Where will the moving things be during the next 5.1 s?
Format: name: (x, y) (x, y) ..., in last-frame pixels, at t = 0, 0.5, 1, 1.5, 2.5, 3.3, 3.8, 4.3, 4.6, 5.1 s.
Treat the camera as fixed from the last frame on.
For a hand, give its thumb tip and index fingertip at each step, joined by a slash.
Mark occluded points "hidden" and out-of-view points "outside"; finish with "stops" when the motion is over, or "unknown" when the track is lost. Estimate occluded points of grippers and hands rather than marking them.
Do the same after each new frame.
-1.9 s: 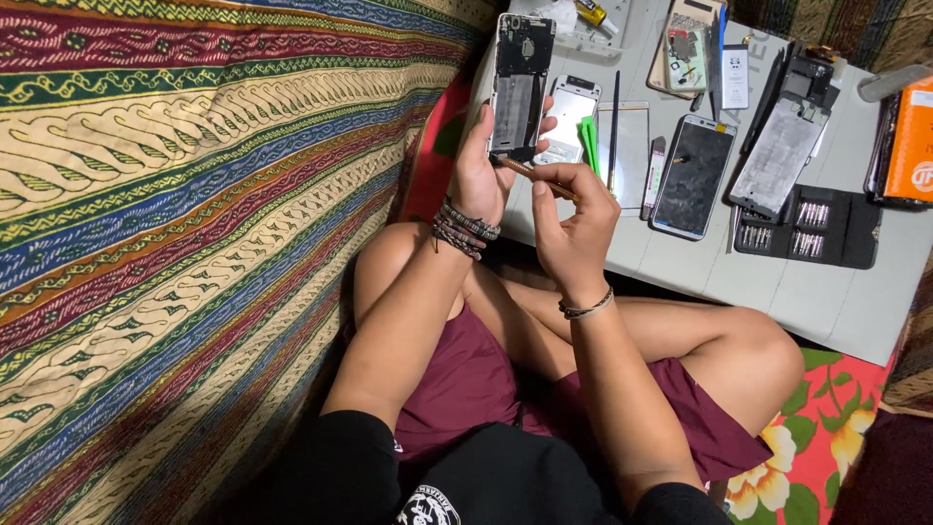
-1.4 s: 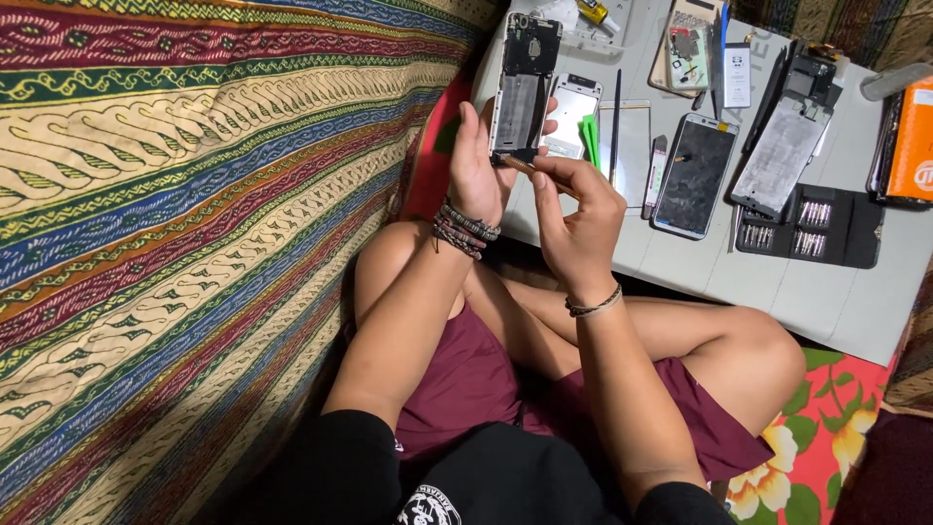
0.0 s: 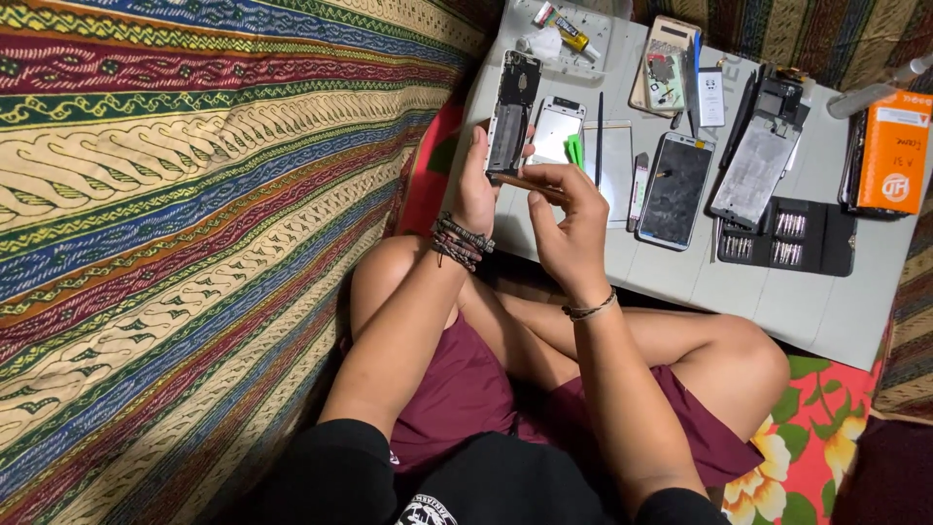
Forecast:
opened black phone with empty battery bay: (512, 115) (508, 116) (509, 115) (507, 114) (512, 112) (469, 105) (488, 129) (495, 133) (500, 139) (504, 126)
copper-colored precision screwdriver: (532, 185) (529, 187) (531, 191) (528, 189) (533, 191) (585, 187) (585, 170) (580, 177) stops
left hand: (475, 128)/(514, 119) (468, 127)/(510, 119) (465, 127)/(507, 115) (463, 129)/(504, 115) (459, 126)/(506, 115) (470, 119)/(466, 101) (488, 141)/(475, 130) (493, 155)/(470, 134) (497, 159)/(470, 127) (552, 145)/(569, 127)
right hand: (533, 187)/(523, 171) (536, 185)/(524, 170) (541, 186)/(531, 173) (544, 185)/(534, 179) (544, 186)/(536, 187) (594, 186)/(589, 177) (582, 184)/(572, 174) (580, 189)/(567, 181) (575, 191)/(564, 183) (573, 194)/(570, 179)

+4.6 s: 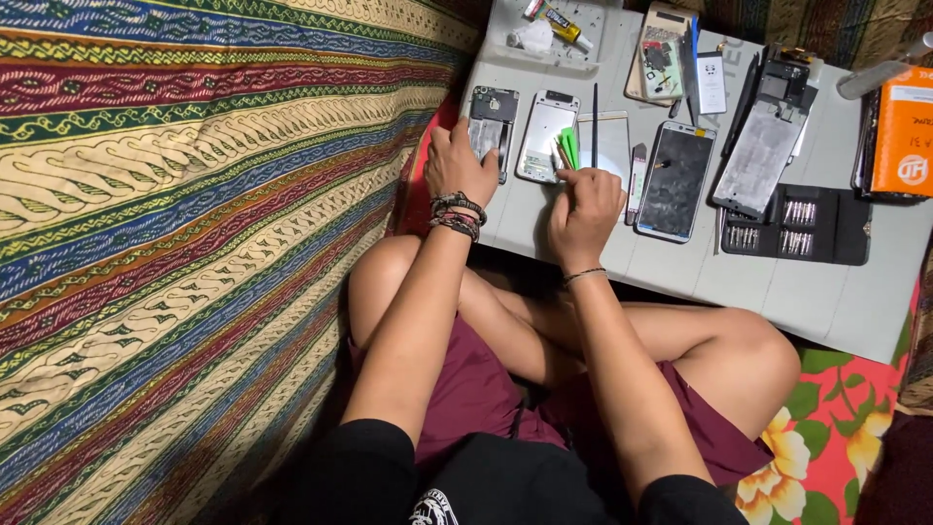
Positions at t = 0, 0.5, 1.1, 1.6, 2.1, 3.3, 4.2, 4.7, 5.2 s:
left hand: (493, 154)/(464, 124) (545, 138)/(561, 120) (554, 134)/(549, 133) (547, 135)/(554, 129) (482, 152)/(454, 100) (484, 168)/(460, 118) (483, 164)/(458, 107) (464, 167)/(460, 112) (463, 170)/(462, 114)
right hand: (568, 184)/(556, 177) (566, 187)/(562, 172) (568, 180)/(556, 171) (570, 182)/(564, 169) (561, 185)/(556, 167) (519, 162)/(521, 169) (506, 144)/(531, 149) (514, 146)/(513, 139) (505, 155)/(504, 148)

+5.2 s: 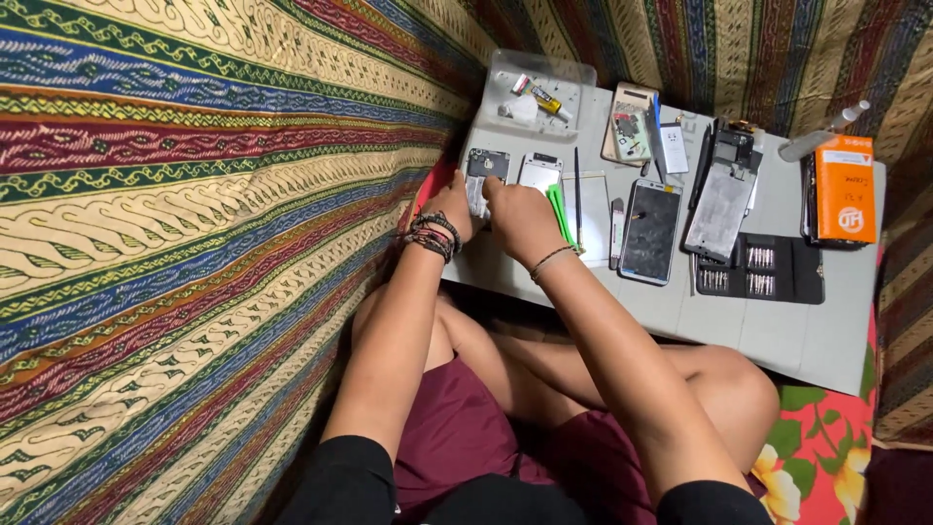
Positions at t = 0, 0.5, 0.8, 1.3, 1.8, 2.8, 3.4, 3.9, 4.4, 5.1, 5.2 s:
copper-colored precision screwdriver: hidden hidden hidden hidden hidden hidden (521, 222) (524, 224) (543, 220) (551, 221) (554, 222)
left hand: (457, 222)/(454, 174) (465, 222)/(453, 177) (465, 221)/(454, 177) (465, 221)/(453, 176) (467, 221)/(453, 175) (469, 219)/(454, 176) (475, 219)/(448, 176) (476, 221)/(453, 177) (497, 212)/(498, 200) (515, 212)/(513, 212) (515, 211)/(514, 209)
right hand: (497, 207)/(496, 201) (503, 213)/(496, 210) (506, 210)/(500, 200) (501, 215)/(497, 210) (505, 216)/(500, 208) (511, 217)/(501, 209) (524, 225)/(518, 218) (525, 228)/(520, 222) (546, 224)/(546, 215) (557, 223)/(558, 217) (564, 223)/(564, 217)

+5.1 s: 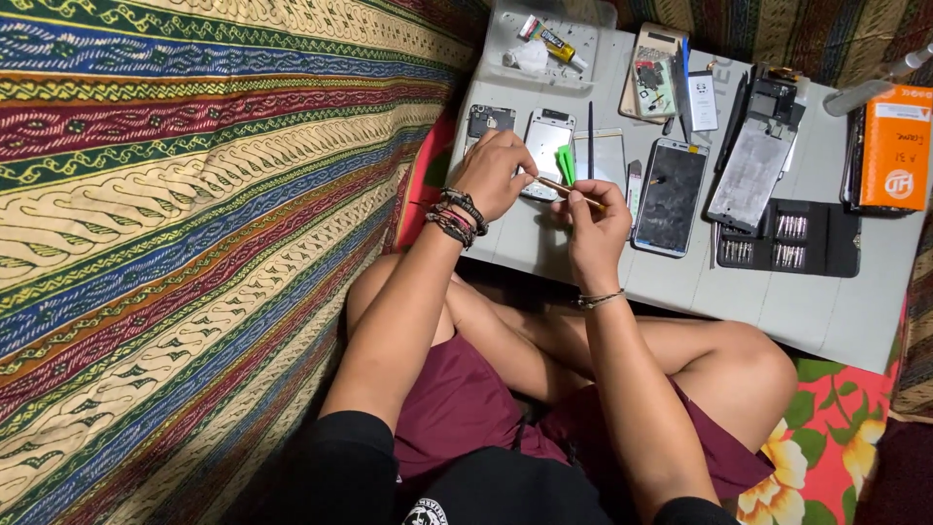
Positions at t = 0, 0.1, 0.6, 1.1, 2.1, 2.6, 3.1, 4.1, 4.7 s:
opened black phone with empty battery bay: (485, 143) (485, 143) (485, 143) (485, 143) (469, 143) (465, 147) (465, 136) (483, 148) (487, 151)
copper-colored precision screwdriver: (569, 191) (572, 192) (597, 179) (592, 181) (592, 189) (585, 190) (555, 222) (512, 234) (515, 232)
left hand: (528, 179)/(526, 179) (528, 177)/(527, 176) (538, 145)/(539, 148) (533, 141)/(538, 131) (460, 170)/(445, 163) (446, 140)/(469, 135) (432, 142)/(488, 126) (448, 149)/(499, 148) (454, 153)/(498, 148)
right hand: (575, 193)/(577, 187) (583, 195)/(584, 187) (588, 206)/(587, 184) (582, 207)/(583, 189) (582, 211)/(580, 196) (577, 212)/(574, 197) (558, 237)/(557, 220) (527, 223)/(508, 230) (517, 222)/(505, 218)

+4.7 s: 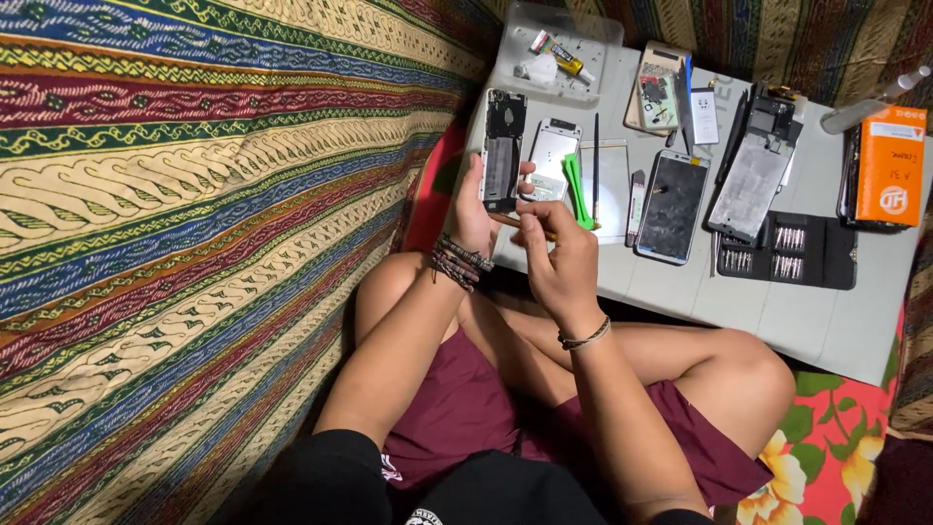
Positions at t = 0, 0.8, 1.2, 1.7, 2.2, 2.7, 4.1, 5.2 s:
opened black phone with empty battery bay: (501, 150) (508, 154) (509, 154) (507, 155) (504, 152) (501, 152) (480, 143) (480, 162)
copper-colored precision screwdriver: (528, 226) (533, 224) (534, 224) (532, 224) (531, 223) (528, 225) (560, 213) (573, 191)
left hand: (468, 154)/(510, 152) (478, 156)/(524, 166) (480, 159)/(523, 168) (477, 157)/(521, 167) (473, 153)/(519, 162) (470, 150)/(515, 160) (481, 158)/(490, 143) (486, 174)/(456, 149)
right hand: (529, 216)/(518, 213) (537, 212)/(532, 208) (534, 212)/(528, 207) (530, 220)/(527, 211) (534, 216)/(528, 209) (538, 217)/(531, 211) (574, 216)/(576, 206) (573, 205)/(563, 194)

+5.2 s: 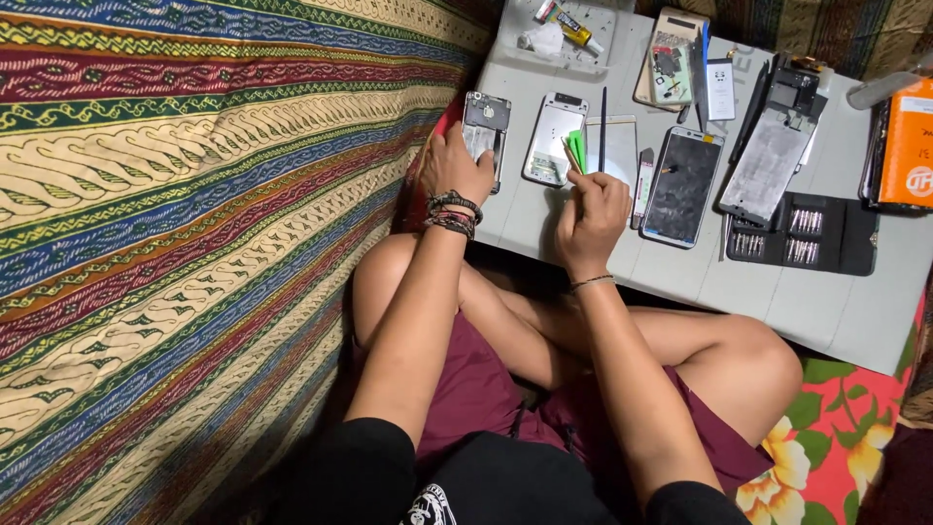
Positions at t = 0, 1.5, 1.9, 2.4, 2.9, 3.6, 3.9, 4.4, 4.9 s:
left hand: (490, 153)/(459, 127) (552, 138)/(568, 118) (556, 142)/(568, 124) (556, 138)/(561, 132) (555, 133)/(553, 133) (540, 136)/(540, 131) (503, 130)/(490, 110) (483, 156)/(455, 145) (473, 111)/(466, 124)

